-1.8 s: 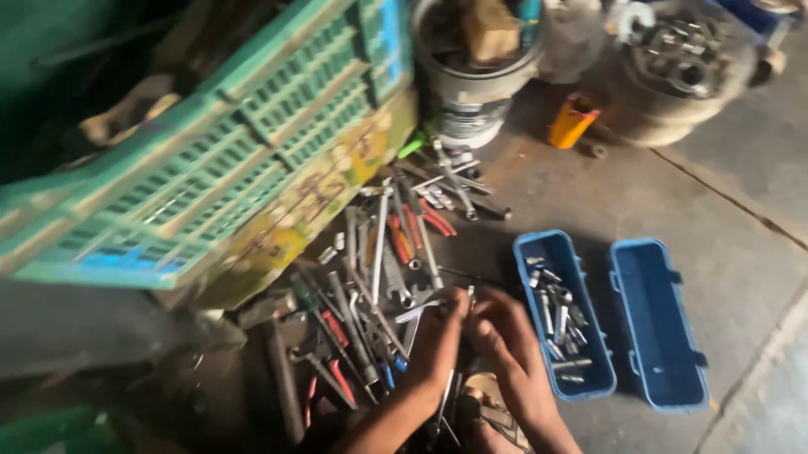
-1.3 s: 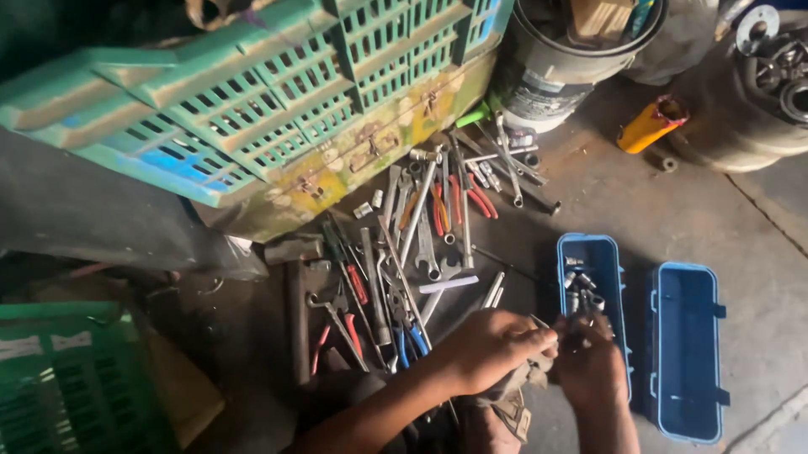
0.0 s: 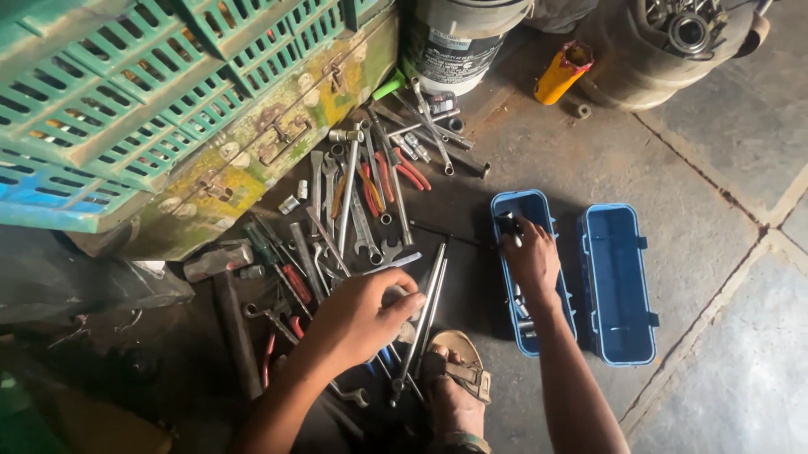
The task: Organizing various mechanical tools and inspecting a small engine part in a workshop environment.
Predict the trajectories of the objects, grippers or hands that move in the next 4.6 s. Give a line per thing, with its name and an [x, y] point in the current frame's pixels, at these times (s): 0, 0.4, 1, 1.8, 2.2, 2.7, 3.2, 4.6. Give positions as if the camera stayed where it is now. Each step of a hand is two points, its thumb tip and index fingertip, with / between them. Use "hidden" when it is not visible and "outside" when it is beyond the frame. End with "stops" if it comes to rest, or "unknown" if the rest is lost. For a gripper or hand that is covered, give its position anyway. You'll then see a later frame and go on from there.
grey cloth rag: [399, 313] [400, 307] [392, 316] [423, 333] [430, 332] [426, 329] [425, 327] [431, 331]
large dark metal socket: [509, 227] [526, 203] [524, 213] stops
slim deep metal socket: hidden hidden [536, 251] [577, 326] [570, 346] [559, 339] hidden hidden
left hand: [423, 300]/[409, 299] [422, 297]/[409, 292] [414, 299]/[407, 294] [448, 318]/[437, 308] [458, 324]/[445, 314] [449, 319]/[440, 309] [450, 312]/[435, 306] [454, 320]/[445, 307]
right hand: [508, 236]/[518, 217] [543, 219]/[533, 194] [533, 259]/[536, 245] [573, 331]/[583, 312] [548, 370]/[554, 357] [554, 348]/[568, 326] [558, 338]/[568, 325] [531, 300]/[536, 283]

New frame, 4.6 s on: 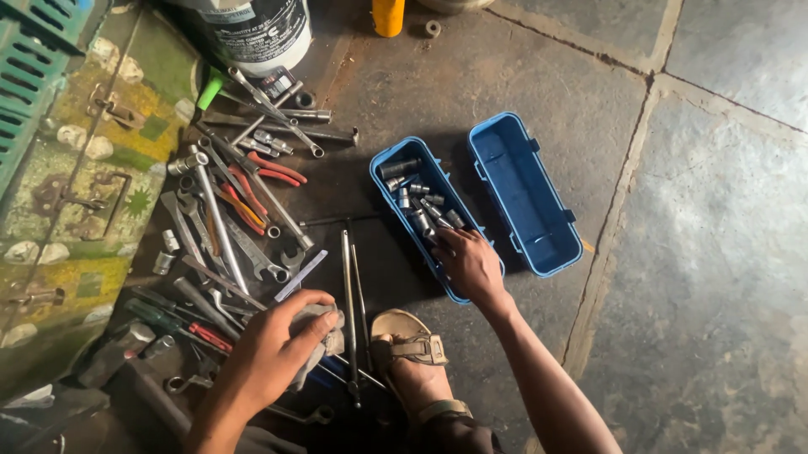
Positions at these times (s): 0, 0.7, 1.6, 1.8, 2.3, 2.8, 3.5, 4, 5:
grey cloth rag: [317, 338] [309, 340] [312, 339] [312, 341] [295, 335] stops
left hand: [333, 318]/[332, 303] [323, 324]/[321, 312] [329, 320]/[323, 312] [327, 324]/[324, 310] [312, 319]/[309, 308] [310, 322]/[308, 306] [306, 324]/[307, 307] [316, 324]/[315, 305] [315, 319]/[313, 303]
right hand: [437, 251]/[436, 232] [423, 195]/[400, 166] [438, 255]/[438, 230] [431, 236]/[416, 203] [438, 206]/[445, 196] [418, 154]/[420, 141] [452, 199]/[448, 181] [462, 276]/[446, 259] [460, 271]/[441, 248]

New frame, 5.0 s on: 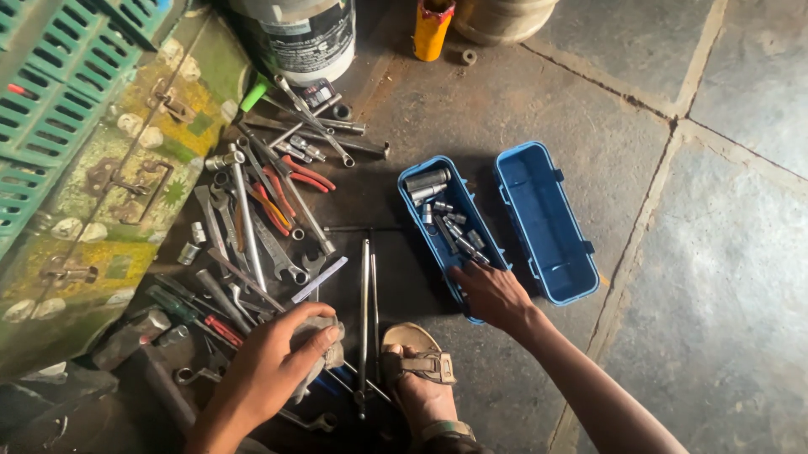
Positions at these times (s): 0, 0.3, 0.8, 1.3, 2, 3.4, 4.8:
dark deep metal socket: hidden [450, 276] [452, 278] [440, 223] hidden [431, 206] [440, 218]
right hand: [471, 294]/[453, 271] [466, 299]/[447, 261] [468, 299]/[459, 259] [462, 210]/[465, 204] [445, 229]/[428, 197] [440, 204]/[434, 194] [482, 296]/[477, 288]

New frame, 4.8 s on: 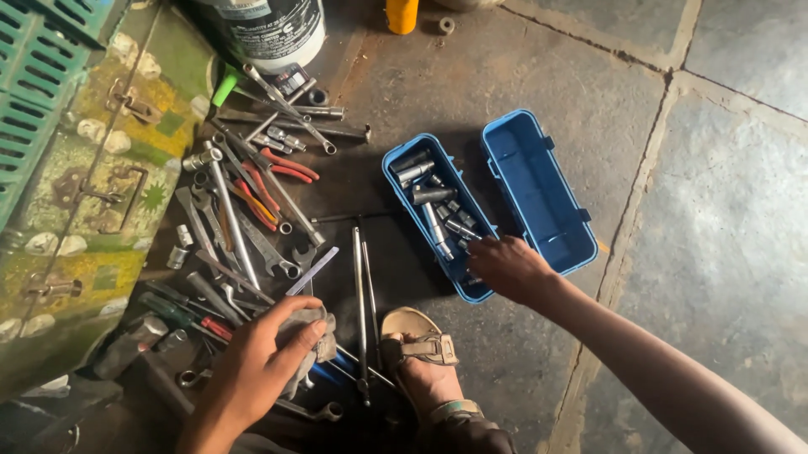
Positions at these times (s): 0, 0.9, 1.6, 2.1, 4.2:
grey cloth rag: [306, 340] [307, 335] [134, 352] [167, 336] hidden
blue plastic box of sockets: [443, 218] [443, 218] [443, 218] [469, 228] [564, 312]
blue plastic box lid: [539, 193] [539, 193] [539, 193] [539, 193] [652, 286]
left hand: [321, 327]/[321, 303] [317, 322]/[314, 303] [67, 338]/[89, 322] [116, 315]/[130, 297] unknown
right hand: [480, 272]/[475, 265] [421, 202]/[412, 189] [406, 236]/[410, 208] [464, 277]/[462, 254] [736, 351]/[733, 326]

